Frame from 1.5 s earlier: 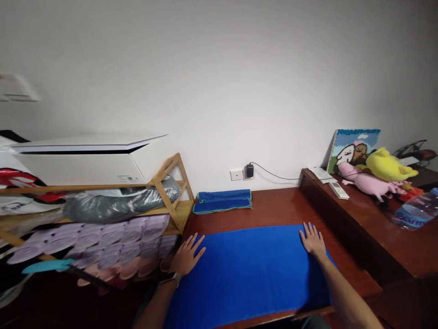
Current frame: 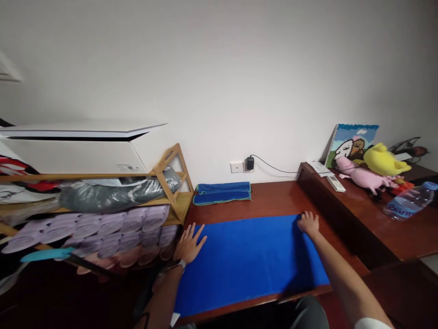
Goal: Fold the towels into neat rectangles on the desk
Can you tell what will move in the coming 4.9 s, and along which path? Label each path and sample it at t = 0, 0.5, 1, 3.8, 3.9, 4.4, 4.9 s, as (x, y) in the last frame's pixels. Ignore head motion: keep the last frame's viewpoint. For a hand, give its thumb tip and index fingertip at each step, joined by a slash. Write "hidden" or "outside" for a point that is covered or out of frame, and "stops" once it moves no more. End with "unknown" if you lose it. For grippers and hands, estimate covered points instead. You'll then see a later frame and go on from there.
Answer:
plain blue towel: (249, 259) (249, 259) (249, 259) (249, 262) (246, 271) (214, 274) (211, 273)
right hand: (295, 218)/(297, 211) (272, 228)/(273, 218) (302, 222)/(306, 215) (296, 205)/(294, 207) (281, 201)/(279, 204) (190, 232)/(187, 232) (192, 235)/(189, 234)

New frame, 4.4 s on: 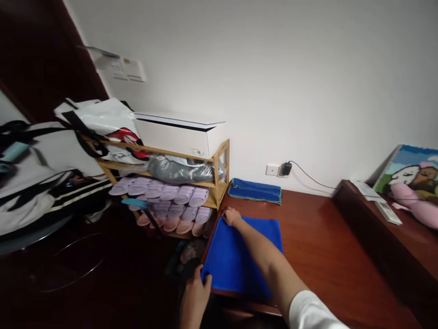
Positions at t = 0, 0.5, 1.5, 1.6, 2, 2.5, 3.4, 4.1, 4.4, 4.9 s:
plain blue towel: (243, 256) (241, 255) (283, 263) (295, 277) (326, 319) outside (273, 259) (273, 257) stops
left hand: (204, 272)/(205, 265) (205, 277)/(209, 279) (221, 227)/(217, 224) (225, 221)/(219, 217) (238, 218)/(228, 211) (249, 226)/(238, 213) (260, 233)/(262, 225) (264, 240)/(264, 230) (258, 237)/(255, 225) (280, 233)/(282, 225)
right hand: (223, 215)/(220, 214) (223, 218)/(221, 216) (309, 210)/(305, 206) (319, 214)/(315, 209) (344, 232)/(335, 219) (386, 250)/(370, 238) (280, 251)/(283, 241) (290, 241)/(294, 232) (289, 234)/(291, 224) (288, 232)/(290, 223)

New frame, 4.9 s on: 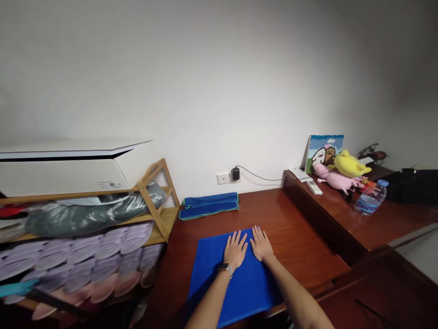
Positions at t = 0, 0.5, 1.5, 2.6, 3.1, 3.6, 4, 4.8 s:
left hand: (244, 243)/(245, 234) (211, 246)/(209, 235) (211, 248)/(207, 237) (227, 260)/(226, 246) (206, 279)/(203, 263) (242, 277)/(242, 259) (227, 280)/(223, 262) (253, 287)/(252, 267)
right hand: (251, 239)/(252, 228) (252, 238)/(253, 228) (252, 238)/(253, 227) (253, 254)/(254, 241) (253, 258)/(255, 244) (257, 272)/(258, 255) (257, 271)/(258, 255) (257, 279)/(258, 261)

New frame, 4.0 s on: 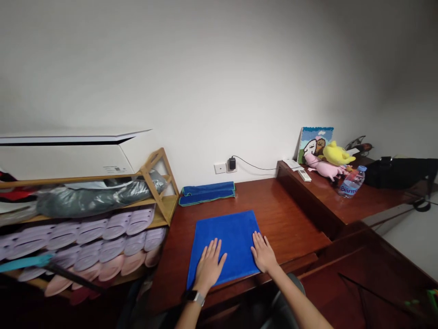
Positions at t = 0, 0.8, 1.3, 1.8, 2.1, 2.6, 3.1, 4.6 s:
left hand: (224, 255)/(221, 240) (247, 258)/(247, 243) (206, 276)/(202, 259) (211, 264)/(209, 248) (237, 226)/(236, 217) (209, 231)/(203, 223) (235, 224)/(234, 215) (209, 230)/(204, 222)
right hand: (251, 247)/(252, 234) (251, 253)/(252, 239) (250, 245)/(251, 233) (244, 223)/(245, 214) (244, 223)/(246, 214) (243, 220)/(245, 211) stops

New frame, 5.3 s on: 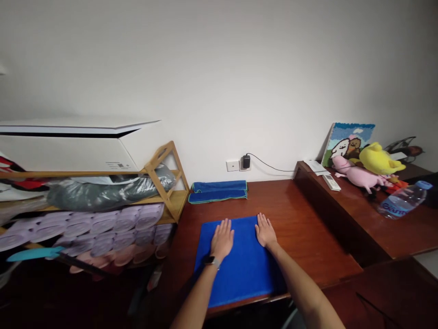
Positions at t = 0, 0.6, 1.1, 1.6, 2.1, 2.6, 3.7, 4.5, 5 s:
plain blue towel: (237, 258) (237, 258) (237, 258) (237, 258) (237, 258) (237, 264) (278, 220) (278, 197) (279, 199)
left hand: (231, 230)/(231, 220) (215, 234)/(214, 222) (209, 252)/(206, 238) (240, 263)/(240, 245) (203, 281)/(200, 262) (188, 268)/(188, 254) (196, 245)/(195, 233) (195, 247)/(194, 235) (194, 249)/(195, 237)
right hand: (256, 224)/(258, 215) (258, 230)/(260, 218) (258, 239)/(260, 227) (262, 261)/(263, 245) (262, 261)/(263, 245) (228, 281)/(234, 257) (270, 238)/(273, 225) (269, 204)/(270, 199) (241, 202)/(237, 200)

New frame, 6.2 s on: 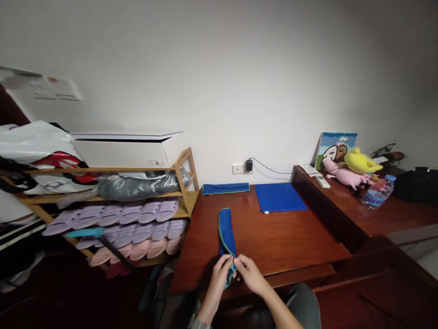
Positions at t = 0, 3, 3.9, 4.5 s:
blue towel with green trim: (227, 241) (245, 241) (244, 229) (244, 229)
left hand: (233, 256)/(235, 262) (191, 261)/(193, 257) (217, 218)/(216, 211) (216, 218)/(214, 210)
right hand: (234, 259)/(233, 273) (304, 245)/(306, 248) (242, 215)/(243, 207) (271, 209)/(272, 203)

